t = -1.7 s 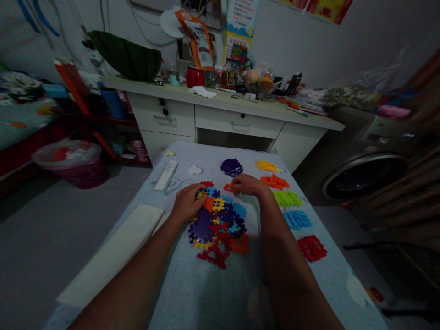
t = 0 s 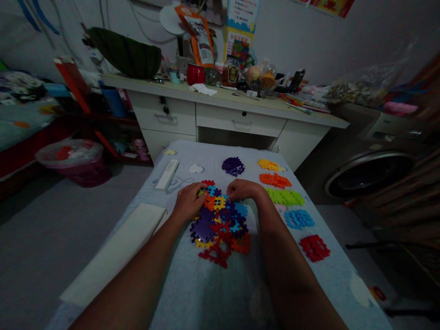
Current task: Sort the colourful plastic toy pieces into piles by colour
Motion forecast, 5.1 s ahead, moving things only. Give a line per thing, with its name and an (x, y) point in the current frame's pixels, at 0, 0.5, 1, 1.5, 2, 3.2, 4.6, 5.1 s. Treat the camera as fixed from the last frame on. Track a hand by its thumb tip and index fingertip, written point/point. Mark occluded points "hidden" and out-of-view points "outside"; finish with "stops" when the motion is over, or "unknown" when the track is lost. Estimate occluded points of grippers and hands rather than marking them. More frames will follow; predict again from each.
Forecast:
light blue openwork piece: (228, 198) (231, 192) (249, 181) (285, 212) (290, 216) hidden hidden hidden
right hand: (231, 201)/(230, 200) (235, 189)/(235, 188) (255, 176)/(252, 175) (289, 206)/(285, 205) (297, 212)/(290, 210) (254, 210)/(247, 202) (247, 215)/(246, 212) (244, 218)/(241, 210)

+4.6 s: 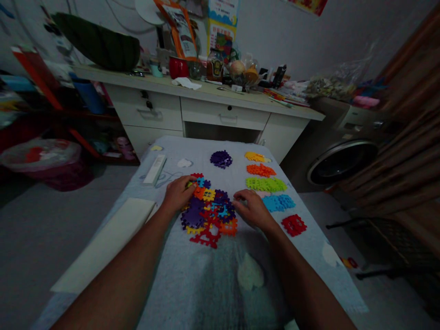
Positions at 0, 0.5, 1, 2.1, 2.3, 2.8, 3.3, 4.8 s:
purple openwork piece: (222, 196) (224, 196) (225, 166) hidden hidden hidden hidden hidden
purple toy piece: hidden hidden (221, 195) (220, 195) (220, 196) (220, 197) (220, 199) (221, 166)
right hand: (234, 202)/(233, 199) (231, 205)/(228, 198) (228, 171)/(227, 167) (222, 193)/(222, 192) (221, 196)/(221, 193) (221, 197)/(220, 193) (220, 198)/(219, 195) (231, 165)/(230, 161)

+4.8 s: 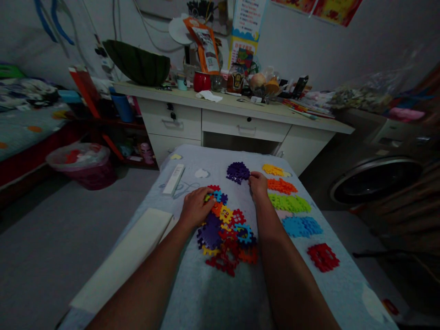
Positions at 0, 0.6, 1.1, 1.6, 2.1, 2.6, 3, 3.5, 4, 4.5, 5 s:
light blue square frame piece: (218, 195) (215, 195) (217, 191) (252, 192) (289, 225) hidden hidden hidden hidden hidden hidden
purple gear piece: (223, 198) (223, 198) (223, 198) (223, 198) (223, 198) (223, 198) (229, 196) (234, 188) (235, 171) (231, 172) hidden
left hand: (214, 199)/(214, 193) (212, 199)/(213, 189) (212, 200)/(211, 185) (212, 200)/(212, 188) (213, 200)/(214, 192) (213, 200)/(216, 193) (214, 201)/(216, 195) (215, 201)/(215, 196) (214, 201)/(215, 197) (214, 201)/(213, 193) (211, 200)/(211, 189)
right hand: (249, 178)/(248, 173) (221, 194)/(221, 193) (222, 190)/(223, 187) (256, 186)/(252, 184) (292, 219)/(287, 219) (279, 213)/(276, 210) (228, 198)/(231, 190) (234, 193)/(233, 183) (239, 176)/(236, 168) (231, 178)/(228, 172) (222, 195)/(212, 188)

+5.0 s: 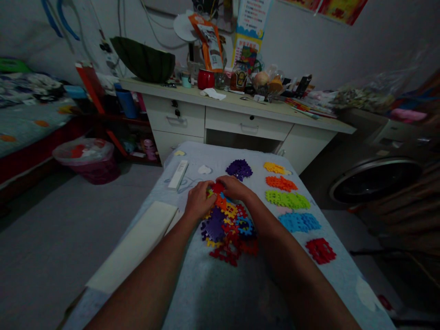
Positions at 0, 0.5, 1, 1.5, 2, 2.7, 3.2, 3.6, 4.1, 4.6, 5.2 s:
red gear piece: (218, 188) (233, 183) (295, 216) (323, 253) hidden hidden hidden hidden hidden hidden hidden
light blue square frame piece: (244, 225) (244, 225) (244, 225) (244, 225) (244, 225) (246, 217) (248, 220) (249, 222) (283, 215) (299, 220) hidden
left hand: (214, 195)/(214, 184) (215, 196)/(215, 188) (215, 196)/(215, 190) (217, 198)/(216, 193) (221, 199)/(219, 197) (224, 201)/(222, 195) (226, 205)/(220, 192) (226, 249)/(223, 203) (227, 241)/(224, 208) (226, 225)/(222, 207) (228, 236)/(221, 204)
right hand: (225, 191)/(215, 184) (236, 184)/(230, 179) (295, 213)/(288, 207) (319, 246)/(313, 245) (276, 241)/(270, 227) (245, 227)/(245, 209) (247, 228)/(247, 215) (246, 233)/(247, 215) (283, 223)/(280, 207) (305, 227)/(298, 213) (254, 255)/(254, 231)

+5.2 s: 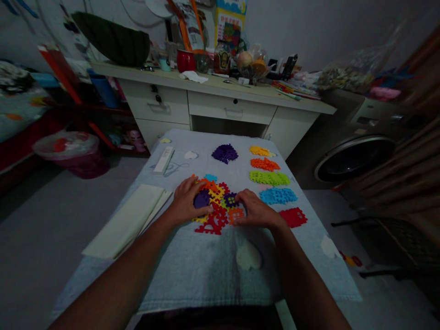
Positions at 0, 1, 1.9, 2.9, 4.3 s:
orange square window piece: (236, 216) (244, 195) (242, 194) (255, 162) hidden
purple square window piece: (231, 200) (231, 200) (231, 200) (231, 200) (231, 180)
left hand: (212, 210)/(206, 184) (212, 213)/(209, 184) (212, 213)/(208, 184) (208, 204)/(206, 184) (203, 194)/(202, 184)
right hand: (234, 223)/(235, 205) (249, 187)/(247, 197) (242, 201)/(243, 188) (258, 168)/(255, 161) (235, 185)/(234, 174)

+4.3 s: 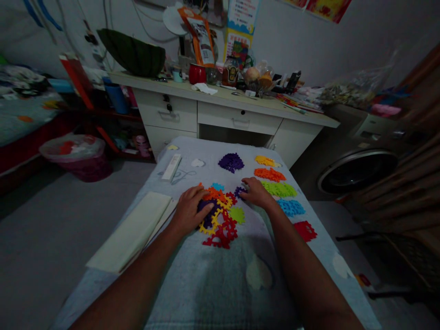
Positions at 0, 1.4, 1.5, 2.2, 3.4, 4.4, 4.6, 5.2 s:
purple square window piece: (241, 191) (234, 161) (234, 163) hidden hidden hidden hidden hidden
red square openwork piece: (230, 199) (230, 199) (230, 199) (232, 195) (296, 229) hidden hidden hidden
lime green solid piece: (236, 214) (236, 214) (236, 214) (236, 214) (236, 214) (238, 215) (241, 214) (284, 187)
right hand: (242, 195)/(241, 183) (238, 166)/(236, 159) (238, 168)/(235, 162) (237, 202)/(230, 192) (299, 236)/(291, 220) (240, 224)/(234, 208) (245, 224)/(237, 208) (284, 194)/(279, 181)

